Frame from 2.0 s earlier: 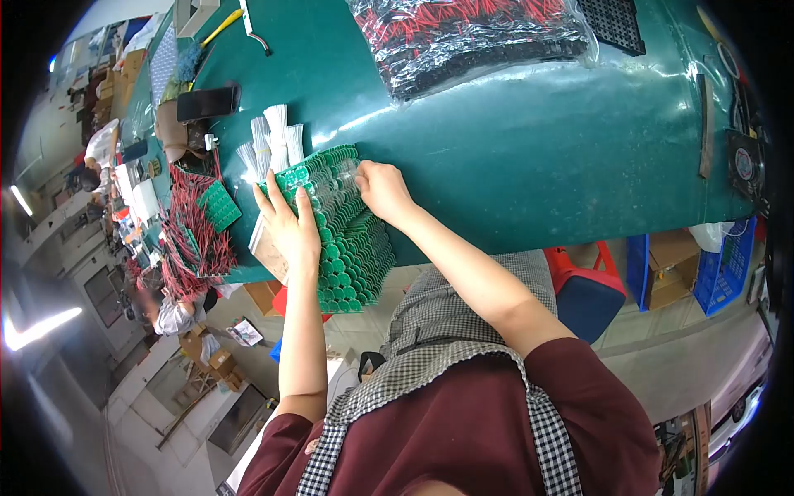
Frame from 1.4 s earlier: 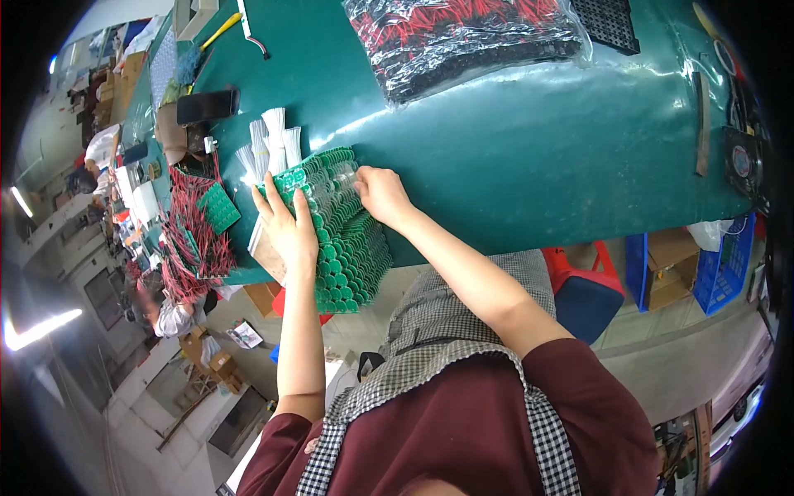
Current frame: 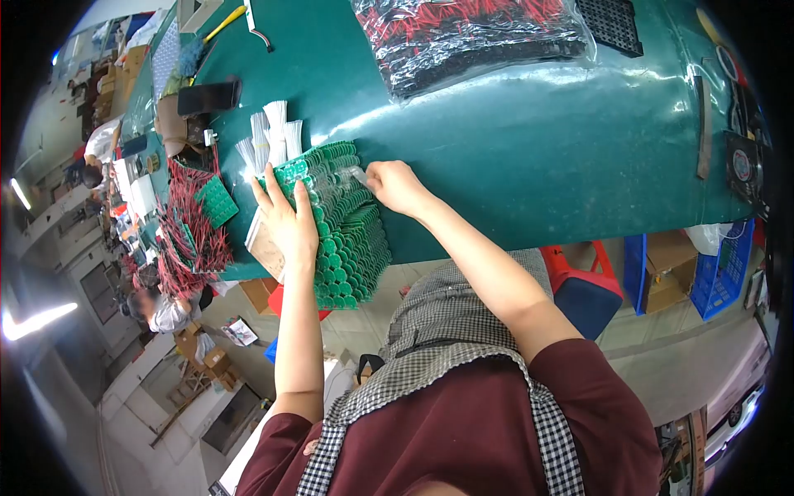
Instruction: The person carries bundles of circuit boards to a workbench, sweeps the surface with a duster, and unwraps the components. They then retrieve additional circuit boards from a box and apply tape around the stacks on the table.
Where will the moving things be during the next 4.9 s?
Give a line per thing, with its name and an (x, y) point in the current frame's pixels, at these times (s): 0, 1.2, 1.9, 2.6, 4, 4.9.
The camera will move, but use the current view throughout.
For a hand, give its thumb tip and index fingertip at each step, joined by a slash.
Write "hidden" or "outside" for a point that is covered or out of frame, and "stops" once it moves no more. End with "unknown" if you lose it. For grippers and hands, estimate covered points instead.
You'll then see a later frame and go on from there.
thin metal blade: (361, 177) (365, 171) (362, 187) (377, 178) (394, 236) (382, 235)
right hand: (370, 179)/(372, 179) (375, 177)/(378, 175) (369, 193)/(374, 192) (384, 188)/(387, 186) (398, 238)/(402, 237) (386, 240)/(391, 238)

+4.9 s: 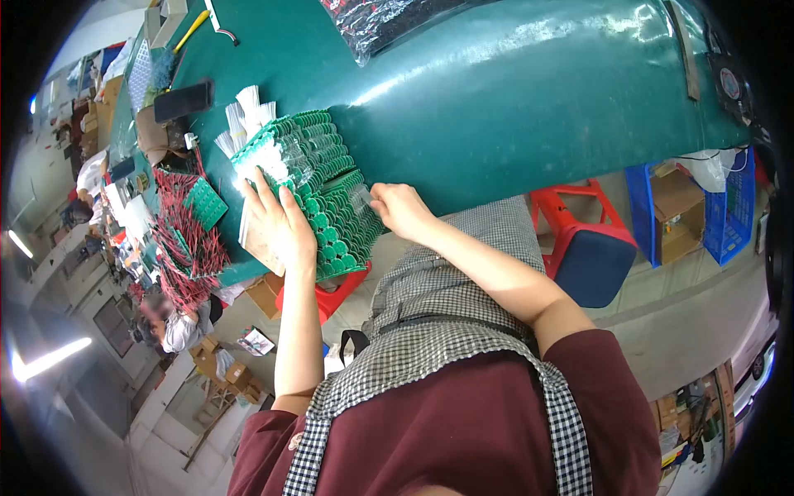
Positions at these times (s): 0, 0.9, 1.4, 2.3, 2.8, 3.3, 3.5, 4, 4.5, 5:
thin metal blade: (367, 197) (367, 206) (372, 213) (375, 219) (364, 195) (356, 190) (368, 208) (492, 116) (505, 122) (505, 122)
piece of clear tape: (275, 159) (275, 159) (275, 159) (275, 159) (275, 159) (275, 159) (275, 159) (275, 159) (282, 156) (242, 181)
right hand: (373, 202)/(378, 199) (375, 213)/(380, 211) (381, 221)/(386, 219) (386, 230)/(390, 227) (372, 204)/(376, 200) (365, 202)/(369, 197) (370, 213)/(375, 210) (490, 120)/(498, 114) (269, 173)/(288, 146) (206, 211)/(202, 180)

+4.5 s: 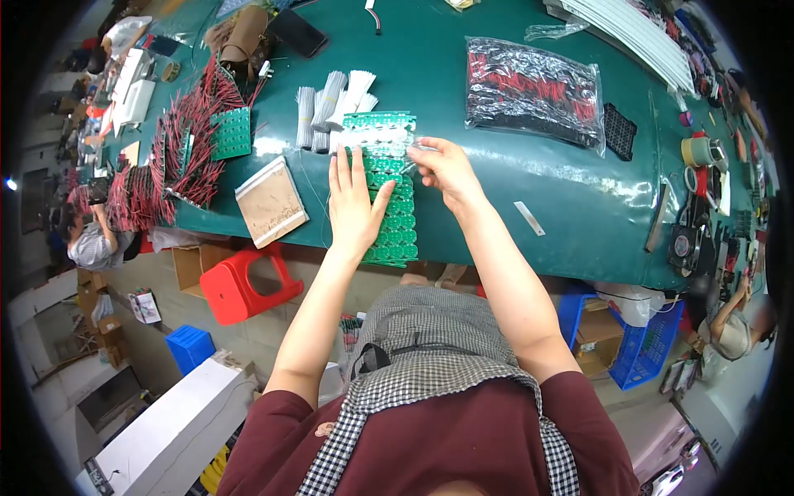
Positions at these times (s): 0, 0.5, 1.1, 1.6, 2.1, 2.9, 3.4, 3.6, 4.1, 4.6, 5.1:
thin metal blade: (530, 218) (530, 218) (530, 218) (530, 218) (530, 218) (530, 218) (530, 218) (530, 218) (531, 215) (525, 218) (589, 232)
piece of clear tape: (387, 144) (361, 136) (337, 140) (336, 178) (336, 178) (336, 178) (336, 178) (336, 178) hidden hidden hidden
left hand: (391, 183)/(358, 149) (383, 178)/(351, 146) (321, 141)/(327, 147) (317, 181)/(309, 174) (359, 235)/(336, 193) (337, 161)/(328, 146) (332, 178)/(321, 160) (303, 216)/(296, 201) (417, 281)/(417, 263) (481, 308)/(486, 294) (464, 235)/(449, 203)
right hand: (409, 149)/(416, 142) (348, 131)/(356, 107) (387, 169)/(402, 168) (407, 164)/(415, 159) (408, 211)/(421, 201) (399, 159)/(421, 133) (458, 185)/(468, 179) (502, 248)/(502, 246) (541, 230)/(548, 221) (538, 232)/(542, 227) (585, 247)/(586, 247)

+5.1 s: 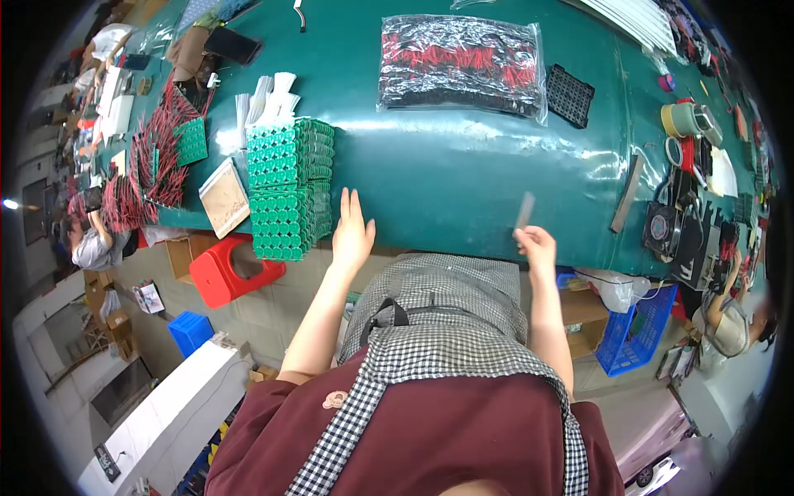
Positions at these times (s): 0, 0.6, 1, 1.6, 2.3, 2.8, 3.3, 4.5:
thin metal blade: (525, 212) (655, 135) (649, 125) stops
clear bag of red and black wires: (462, 63) (462, 63) (462, 63) (462, 63) (462, 63) (462, 63) (462, 63) (449, 146)
left hand: (370, 220)/(352, 191) (345, 168)/(329, 156) (354, 170)/(334, 158) (359, 189)/(352, 181) (351, 205)/(337, 195) (345, 221)/(325, 210) (352, 210)/(339, 197) (506, 208)/(505, 193)
right hand: (519, 229)/(523, 228) (652, 140)/(652, 142) (441, 130)/(440, 126) (327, 166)/(327, 158) (346, 181)/(345, 175) (322, 199)/(324, 191) (356, 178)/(362, 177) (512, 201)/(504, 210)

